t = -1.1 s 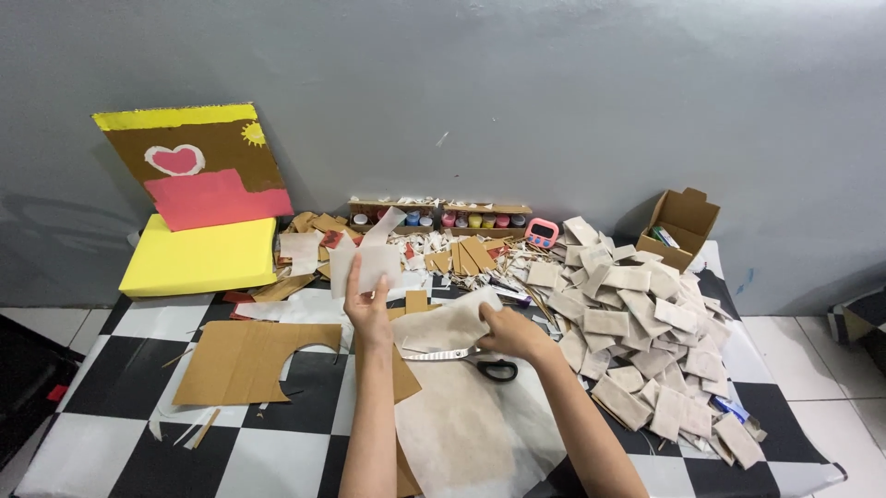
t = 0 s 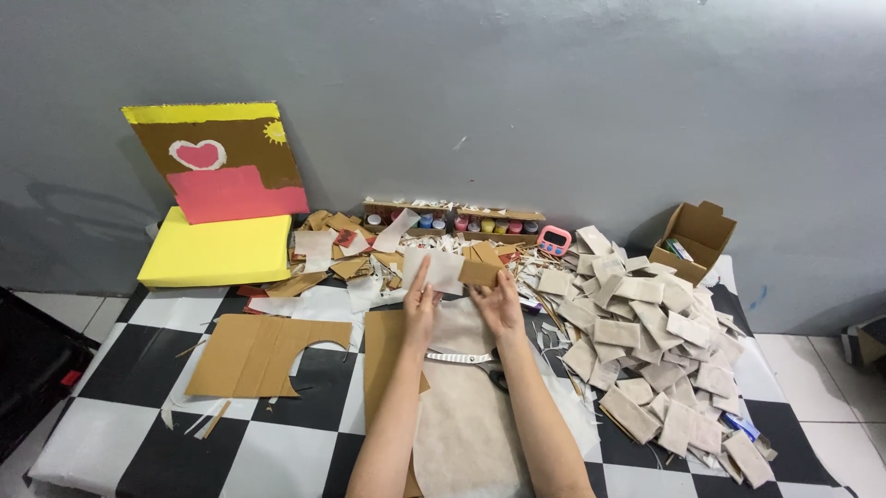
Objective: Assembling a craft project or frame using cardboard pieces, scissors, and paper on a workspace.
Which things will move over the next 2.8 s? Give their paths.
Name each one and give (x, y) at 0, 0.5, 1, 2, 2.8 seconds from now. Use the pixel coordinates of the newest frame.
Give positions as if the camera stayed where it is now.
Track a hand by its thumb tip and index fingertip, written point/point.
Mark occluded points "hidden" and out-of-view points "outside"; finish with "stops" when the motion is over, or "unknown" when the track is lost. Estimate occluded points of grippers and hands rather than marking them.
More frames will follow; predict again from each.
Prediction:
small white paper piece: (433, 270) (439, 273) (446, 272) (452, 271) (444, 268)
small brown cardboard rectangle: (479, 273) (453, 287) (448, 287) stops
left hand: (426, 286)/(420, 256) (451, 285)/(406, 258) (447, 283)/(426, 280) (436, 282)/(427, 289) (426, 279)/(413, 272)
right hand: (498, 270)/(500, 271) (475, 275)/(480, 275) (470, 278)/(472, 273) (471, 280)/(478, 277) (463, 293)/(467, 276)

